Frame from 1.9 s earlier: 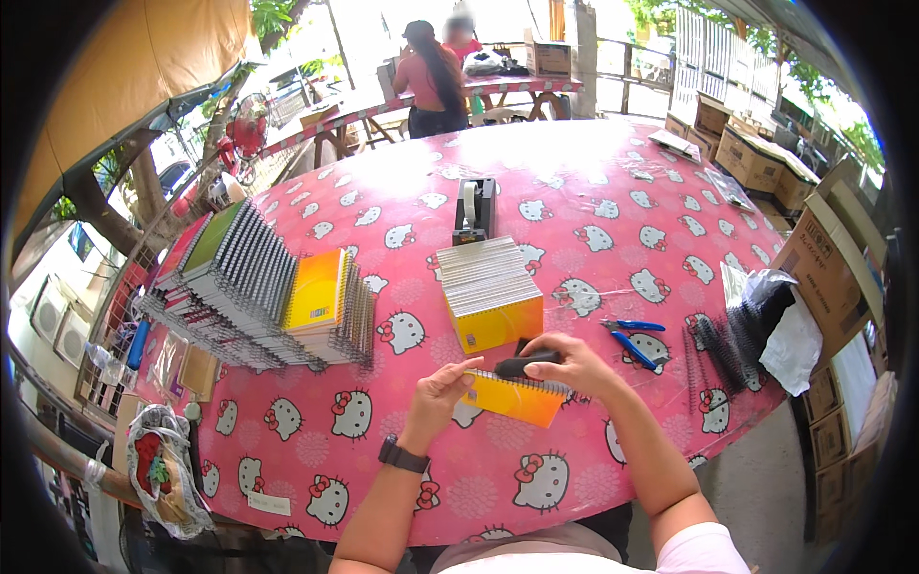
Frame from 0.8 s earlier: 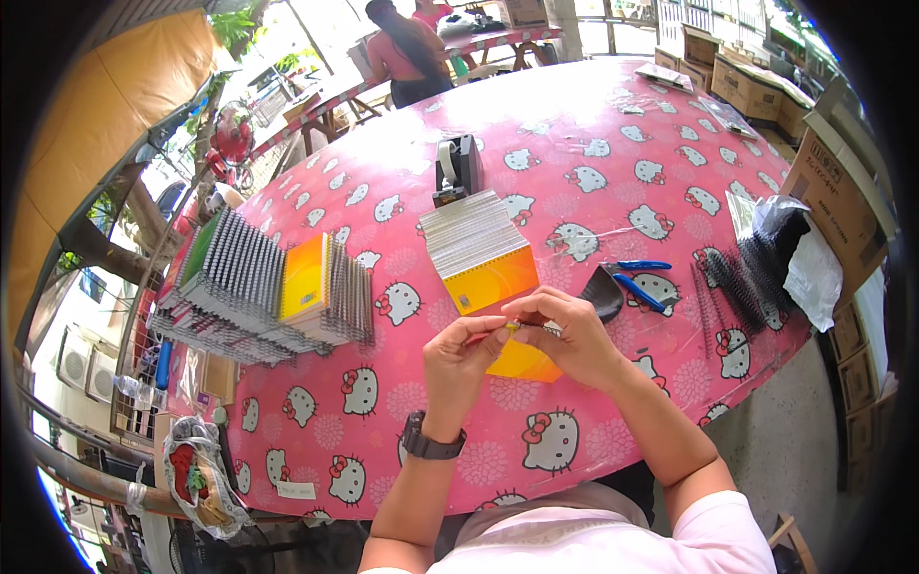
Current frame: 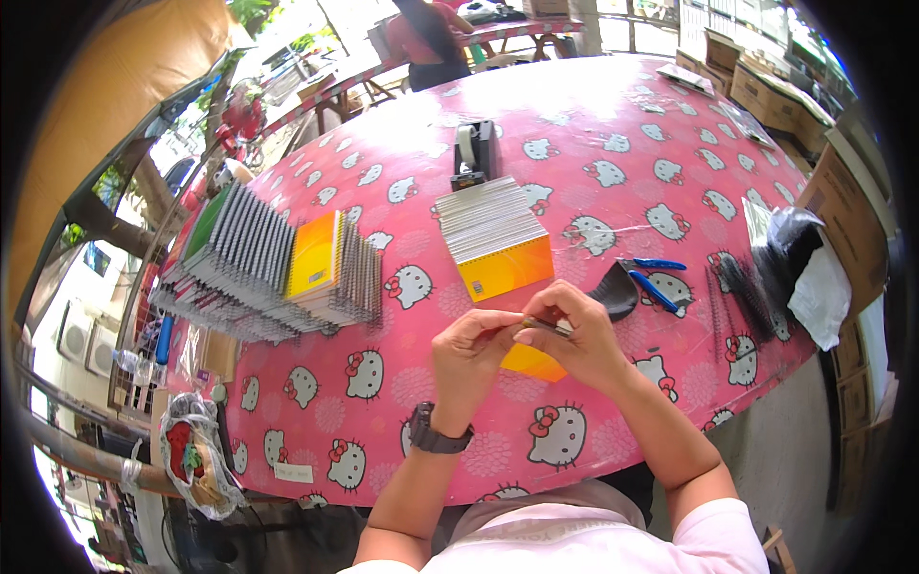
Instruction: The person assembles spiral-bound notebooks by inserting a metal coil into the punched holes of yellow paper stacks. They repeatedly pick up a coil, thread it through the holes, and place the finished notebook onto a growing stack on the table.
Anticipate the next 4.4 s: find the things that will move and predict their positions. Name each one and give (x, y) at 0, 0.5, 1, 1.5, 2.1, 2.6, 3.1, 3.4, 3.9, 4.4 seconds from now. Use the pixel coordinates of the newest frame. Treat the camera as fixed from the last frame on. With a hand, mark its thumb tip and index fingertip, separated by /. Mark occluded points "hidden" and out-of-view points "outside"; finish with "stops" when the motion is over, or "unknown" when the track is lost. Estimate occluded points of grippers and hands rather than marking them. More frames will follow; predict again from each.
yellow spiral notebook: (533, 357) (542, 360) (543, 360) (323, 253) stops
yellow spiral notebook: (507, 268) (507, 268) (507, 268) (507, 268) (518, 261) (506, 318) (510, 332) (511, 334) (508, 335) (494, 340)
black metal coil: (540, 324) (456, 291) (389, 266) (340, 247) stops
black metal coil: hidden hidden hidden hidden (720, 297) (661, 302) (584, 308) (580, 308) (576, 320) (571, 340)
left hand: (517, 329)/(514, 315) (532, 316)/(523, 312) (521, 315)/(517, 316) (330, 205)/(322, 192) (507, 245)/(511, 236) (494, 320)/(515, 303) (499, 333)/(520, 311) (499, 337)/(519, 317) (499, 335)/(517, 319) (540, 347)/(534, 329)
right hand: (523, 330)/(531, 312) (535, 317)/(536, 309) (520, 330)/(530, 305) (544, 300)/(548, 279) (722, 260)/(726, 261) (703, 253)/(700, 238) (560, 310)/(551, 298) (560, 319)/(551, 305) (562, 328)/(552, 316) (558, 343)/(546, 318)

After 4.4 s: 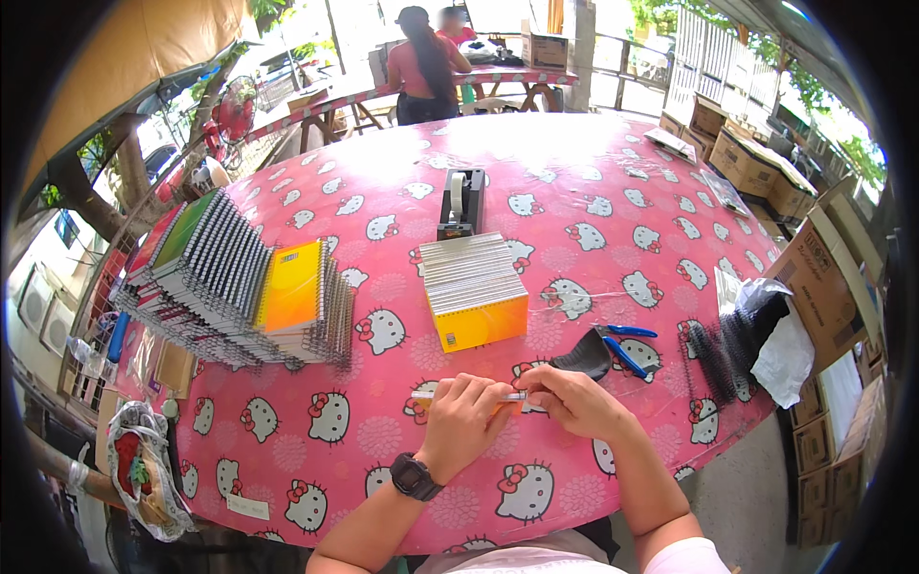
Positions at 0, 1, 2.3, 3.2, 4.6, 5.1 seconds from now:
black metal coil: (543, 400) (540, 395) (547, 396) (561, 417) (547, 390) (548, 394)
left hand: (512, 407)/(508, 389) (506, 401)/(508, 390) (493, 393)/(493, 387) (496, 392)/(497, 386) (497, 395)/(501, 389) (502, 402)/(499, 392)
right hand: (530, 404)/(521, 379) (532, 391)/(528, 380) (529, 401)/(518, 382) (525, 392)/(524, 377) (536, 386)/(522, 382) (529, 398)/(522, 367)

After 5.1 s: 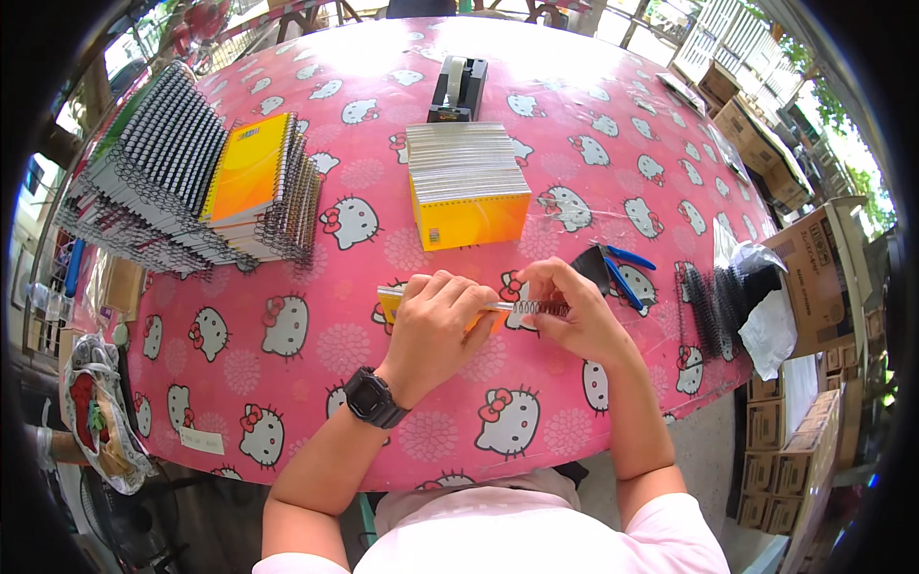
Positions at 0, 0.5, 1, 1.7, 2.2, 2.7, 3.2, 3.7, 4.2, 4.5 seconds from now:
yellow spiral notebook: (442, 309) (441, 304) (440, 314) (462, 314) (470, 316) (476, 316) (488, 315) (491, 317) (496, 320) (488, 316)
black rubber pad: (590, 268) (590, 268) (562, 269) (534, 293) (523, 294) (522, 295) (525, 297) (522, 291) (521, 287) (523, 282)
black metal coil: (543, 307) (535, 316) (542, 338) (545, 343) (536, 331) (535, 340) (526, 330) (523, 326) (518, 323) (499, 290)
left hand: (492, 310)/(491, 299) (506, 325)/(500, 306) (509, 331)/(502, 310) (475, 321)/(467, 311) (480, 320)/(482, 280) (466, 309)/(449, 261) (474, 316)/(461, 295) (481, 318)/(463, 295) (483, 319)/(465, 297) (477, 290)/(463, 276)
right hand: (522, 310)/(518, 273) (524, 305)/(527, 255) (553, 285)/(573, 253) (543, 326)/(527, 299) (531, 315)/(517, 297) (536, 305)/(517, 290) (537, 315)/(519, 296) (534, 305)/(519, 291) (516, 305)/(522, 274) (501, 308)/(505, 270)

